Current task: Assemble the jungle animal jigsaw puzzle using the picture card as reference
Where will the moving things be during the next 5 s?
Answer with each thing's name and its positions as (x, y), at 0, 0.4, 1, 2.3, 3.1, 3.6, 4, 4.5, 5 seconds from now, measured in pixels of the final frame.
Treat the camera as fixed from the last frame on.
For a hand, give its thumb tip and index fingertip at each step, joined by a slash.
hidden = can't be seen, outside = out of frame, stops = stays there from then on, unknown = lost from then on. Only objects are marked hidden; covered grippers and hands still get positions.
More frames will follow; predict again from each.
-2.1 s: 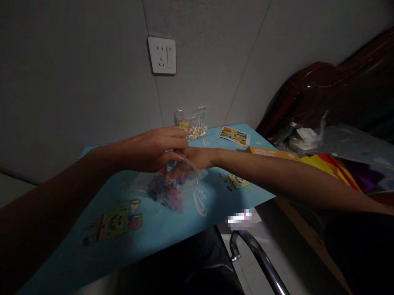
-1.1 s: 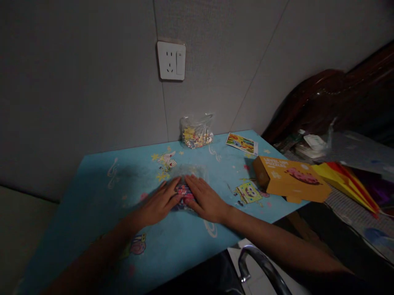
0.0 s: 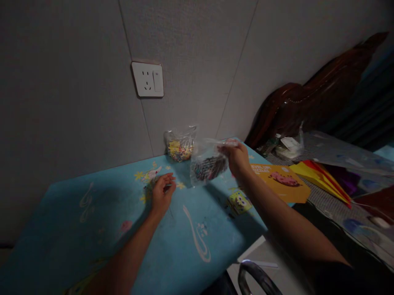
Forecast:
clear bag of purple puzzle pieces: (209, 164) (204, 142) stops
orange puzzle box: (280, 182) (280, 182) (268, 176) (252, 172) (252, 172) (252, 172) (253, 171) (244, 155) (231, 143)
puzzle picture cards: (228, 152) (228, 152) (228, 152) (234, 142) (252, 162) (266, 161) (251, 162) (244, 151) (230, 139)
left hand: (176, 181)/(171, 176) (173, 183)/(172, 178) (178, 182)/(177, 181) (175, 182)/(176, 184) (178, 185)/(178, 186) unknown
right hand: (222, 147)/(225, 148) (225, 125)/(224, 127) (263, 179)/(275, 175) (237, 135)/(239, 132) (266, 179)/(264, 174) (285, 152)/(274, 150) (248, 166)/(245, 159) (240, 168)/(243, 155) (230, 154)/(229, 140)

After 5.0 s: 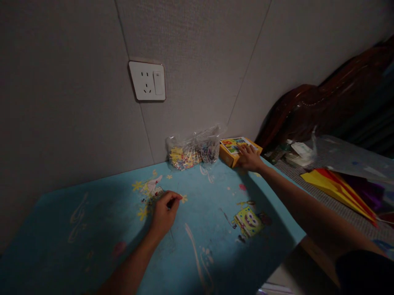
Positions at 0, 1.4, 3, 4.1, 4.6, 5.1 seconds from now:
clear plastic bag for yellow puzzle pieces: (182, 152) (145, 224) (148, 237) (163, 247) (165, 249) (167, 248)
orange puzzle box: (238, 151) (243, 161) stops
bunch of yellow puzzle pieces: (181, 157) (137, 233) (139, 235) (154, 244) (155, 245) (157, 249)
left hand: (179, 199)/(181, 201) (123, 229)/(121, 215) (121, 224)/(119, 229) (143, 243)/(142, 219) (140, 237)/(144, 219) (139, 234)/(142, 217)
right hand: (236, 161)/(236, 146) (167, 217)/(161, 212) (174, 214)/(170, 220) (154, 249)/(153, 229) unknown

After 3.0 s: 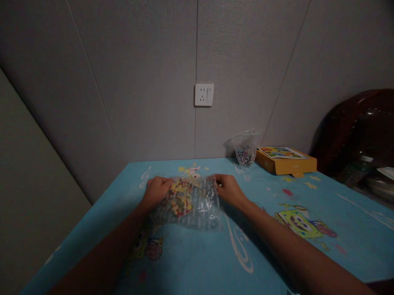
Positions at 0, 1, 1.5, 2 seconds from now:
clear plastic bag for yellow puzzle pieces: (188, 202) (200, 207) (201, 211) (203, 212)
bunch of yellow puzzle pieces: (182, 198) (193, 202) (194, 205) (195, 209)
left hand: (172, 183)/(171, 185) (189, 189)/(188, 179) (188, 183)/(190, 179) (188, 181)/(187, 180)
right hand: (211, 184)/(207, 190) (197, 192)/(195, 187) unknown

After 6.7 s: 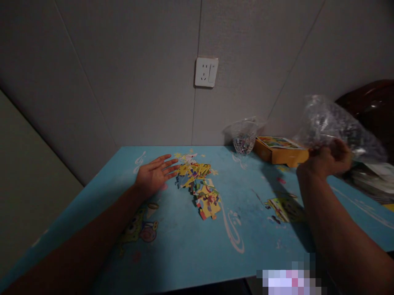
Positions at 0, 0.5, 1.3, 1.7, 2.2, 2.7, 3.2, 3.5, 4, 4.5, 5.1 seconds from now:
clear plastic bag for yellow puzzle pieces: (336, 129) (316, 137) (291, 146) stops
bunch of yellow puzzle pieces: (199, 187) (199, 187) (194, 185) (188, 188) (181, 196) (181, 193) (181, 191) (181, 189) (182, 184) stops
left hand: (165, 161)/(170, 156) (164, 162)/(169, 157) (203, 193)/(194, 169) (181, 184)/(188, 170) (184, 184)/(188, 170) (183, 190)/(189, 170) (178, 193)/(189, 172) (173, 186)/(186, 170) (184, 185)/(185, 171) (180, 185)/(184, 172) (181, 175)/(182, 176)

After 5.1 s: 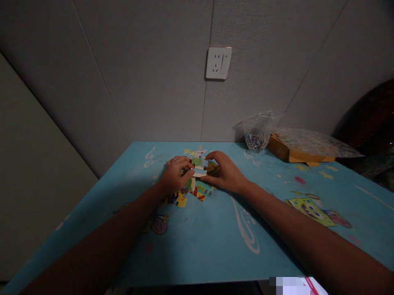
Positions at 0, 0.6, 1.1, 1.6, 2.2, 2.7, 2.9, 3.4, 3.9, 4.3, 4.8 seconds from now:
bunch of yellow puzzle pieces: (194, 180) (191, 179) (194, 179) (195, 184) (195, 183) (195, 182) (194, 183) (194, 181) (193, 182) (193, 179) (185, 171)
left hand: (191, 170)/(192, 172) (183, 167)/(180, 157) (185, 173)/(187, 162) (192, 176)/(196, 162) (191, 167)/(197, 159) (194, 170)/(197, 165) (195, 168)/(199, 167) (197, 169)/(194, 157) (198, 169)/(199, 155) (200, 171)/(200, 151) (182, 154)/(171, 142)
right hand: (201, 179)/(204, 161) (206, 174)/(205, 165) (209, 171)/(212, 159) (201, 167)/(206, 161) (200, 171)/(203, 163) (201, 166)/(203, 164) (196, 172)/(203, 166) (197, 174)/(203, 159) (199, 173)/(198, 157) (206, 163)/(204, 151) (187, 185)/(193, 160)

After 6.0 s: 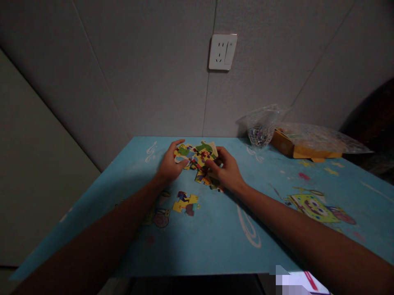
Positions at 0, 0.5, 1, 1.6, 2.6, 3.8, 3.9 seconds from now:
small clump of puzzle pieces: (209, 179) (209, 179) (209, 179) (209, 179) (208, 177) (214, 157) (212, 159)
left hand: (187, 161)/(184, 142) (185, 159)/(182, 144) (189, 161)/(185, 148) (195, 165)/(192, 151) (189, 158)/(184, 150) stops
right hand: (206, 161)/(207, 152) (212, 156)/(213, 147) (207, 160)/(206, 152) (205, 165)/(203, 152) (199, 183)/(210, 170) (211, 158)/(215, 155) (211, 160)/(214, 157)

